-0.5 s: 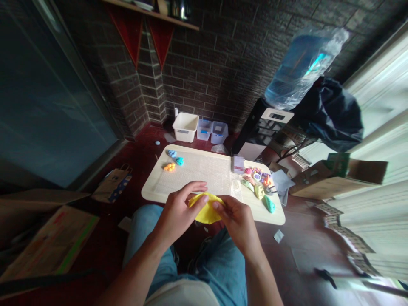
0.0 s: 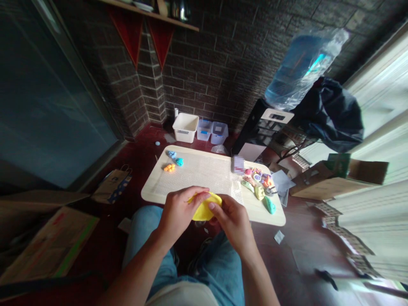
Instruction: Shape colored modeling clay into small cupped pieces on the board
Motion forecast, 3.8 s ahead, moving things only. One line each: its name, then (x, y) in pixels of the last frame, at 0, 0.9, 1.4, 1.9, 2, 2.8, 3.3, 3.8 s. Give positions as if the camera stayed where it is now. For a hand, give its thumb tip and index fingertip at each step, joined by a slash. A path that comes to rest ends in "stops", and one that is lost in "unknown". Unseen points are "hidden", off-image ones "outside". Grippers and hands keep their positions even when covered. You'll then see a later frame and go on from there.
yellow modeling clay piece: (205, 207) (206, 199) (209, 193) (210, 201) (210, 201) (211, 208) stops
left hand: (207, 194)/(209, 192) (207, 192)/(206, 192) (206, 188)/(203, 178) (204, 190)/(206, 191) (207, 191)/(207, 184) (214, 196)/(217, 191) (213, 194)/(215, 195) (213, 194)/(217, 191)
right hand: (209, 203)/(206, 200) (210, 195)/(211, 196) (211, 193)/(209, 200) (214, 193)/(211, 196) (215, 194)/(212, 196) (215, 199)/(210, 198) stops

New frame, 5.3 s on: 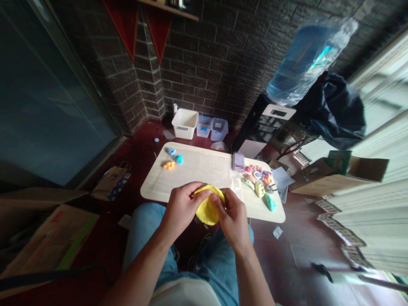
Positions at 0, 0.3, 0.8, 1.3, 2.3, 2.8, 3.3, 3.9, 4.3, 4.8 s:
yellow modeling clay piece: (208, 206) (209, 210) (210, 210) (211, 203) (213, 208) (210, 205) (211, 204) (216, 197) (215, 200) (216, 204)
left hand: (210, 190)/(211, 191) (210, 192)/(212, 193) (210, 194)/(210, 180) (210, 194)/(208, 180) (209, 195)/(212, 193) (209, 190)/(212, 191) (212, 188)/(216, 188) (214, 191)/(212, 195) (213, 193)/(208, 200) (214, 194)/(217, 189)
right hand: (213, 195)/(213, 202) (214, 195)/(213, 204) (215, 193)/(211, 195) (216, 197)/(215, 204) (214, 197)/(211, 194) (211, 197)/(209, 194) (211, 196)/(210, 201) (216, 194)/(218, 198) (217, 194)/(213, 198) (218, 193)/(213, 193)

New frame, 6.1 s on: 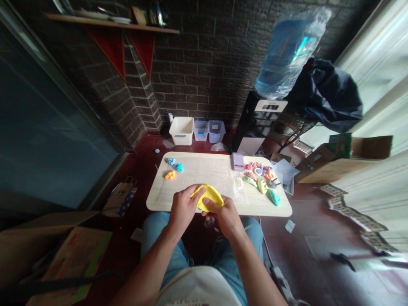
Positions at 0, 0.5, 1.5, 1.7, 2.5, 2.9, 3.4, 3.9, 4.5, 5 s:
yellow modeling clay piece: (208, 197) (209, 198) (208, 208) (207, 209) (205, 200) (205, 204) (205, 206) (207, 202) (210, 202) (209, 204)
left hand: (204, 189)/(205, 188) (203, 190)/(204, 190) (204, 201)/(204, 205) (204, 200)/(204, 201) (205, 200)/(203, 205) (205, 203)/(203, 205) (204, 200)/(202, 204) (205, 200)/(203, 203) (207, 201)/(205, 205) (205, 198)/(203, 202)
right hand: (203, 199)/(202, 200) (207, 197)/(203, 198) (207, 196)/(207, 194) (207, 195)/(206, 195) (206, 195)/(206, 197) (206, 197)/(208, 200) (208, 198)/(211, 204) (207, 197)/(210, 200) (212, 195)/(210, 194) (212, 193)/(210, 194)

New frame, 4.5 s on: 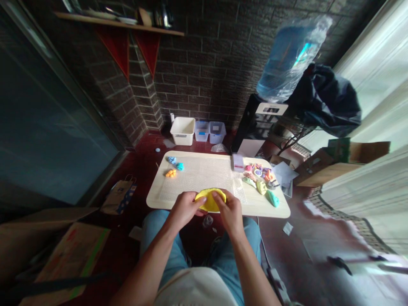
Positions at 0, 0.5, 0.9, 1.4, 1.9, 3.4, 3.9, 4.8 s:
left hand: (208, 198)/(206, 203) (206, 196)/(204, 199) (208, 194)/(208, 189) (205, 191)/(204, 189) (207, 191)/(208, 188) (203, 192)/(202, 190) (208, 195)/(207, 194) (196, 186)/(207, 185)
right hand: (213, 193)/(211, 192) (214, 190)/(211, 192) (211, 191)/(210, 190) (208, 195)/(209, 197) (212, 190)/(211, 200) (206, 195)/(207, 201) (209, 194)/(208, 204) (220, 193)/(213, 192)

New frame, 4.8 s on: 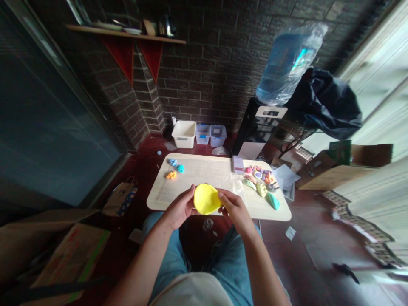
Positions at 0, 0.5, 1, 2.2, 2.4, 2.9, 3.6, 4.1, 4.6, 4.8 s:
yellow modeling clay piece: (207, 199) (205, 194) (208, 192) (208, 196) (208, 196) (211, 191) (214, 185) (216, 185) stops
left hand: (195, 185)/(206, 185) (194, 182)/(205, 184) (201, 200)/(201, 180) (201, 212)/(203, 173) (203, 210)/(200, 170) (203, 205)/(203, 177) (210, 192)/(208, 175) (209, 189)/(209, 177) (209, 191)/(210, 181) (208, 191)/(208, 183)
right hand: (218, 192)/(211, 191) (206, 210)/(207, 199) (213, 204)/(214, 199) (216, 211)/(215, 202) (214, 212)/(213, 197) (217, 209)/(219, 193) (216, 192)/(213, 186) (219, 187)/(217, 184) (220, 187)/(218, 185) (218, 190)/(215, 187)

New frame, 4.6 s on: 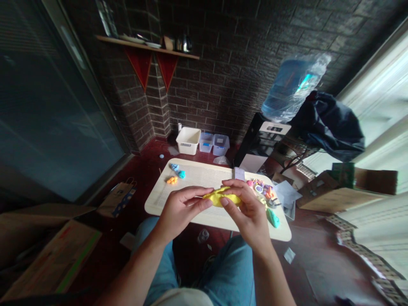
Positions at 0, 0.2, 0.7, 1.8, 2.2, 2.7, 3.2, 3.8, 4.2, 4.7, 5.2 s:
yellow modeling clay piece: (221, 198) (220, 198) (221, 198) (224, 195) (219, 196) (214, 200) (214, 203) (215, 201) (214, 199) (215, 203) (212, 202)
left hand: (213, 201)/(214, 191) (211, 201)/(212, 192) (210, 199)/(212, 194) (213, 198)/(218, 192) (211, 198)/(211, 193) (207, 200)/(208, 192) (206, 202)/(207, 197) (205, 203)/(210, 199) (207, 201)/(212, 196) (210, 204)/(212, 201) (205, 202)/(207, 192)
right hand: (224, 198)/(222, 196) (222, 201)/(219, 197) (218, 203)/(214, 200) (216, 195)/(221, 189) (218, 196)/(222, 188) (219, 198)/(220, 195) (216, 203)/(215, 201) (214, 205)/(208, 203) (215, 198)/(211, 199) (214, 198)/(220, 194) (219, 204)/(219, 201)

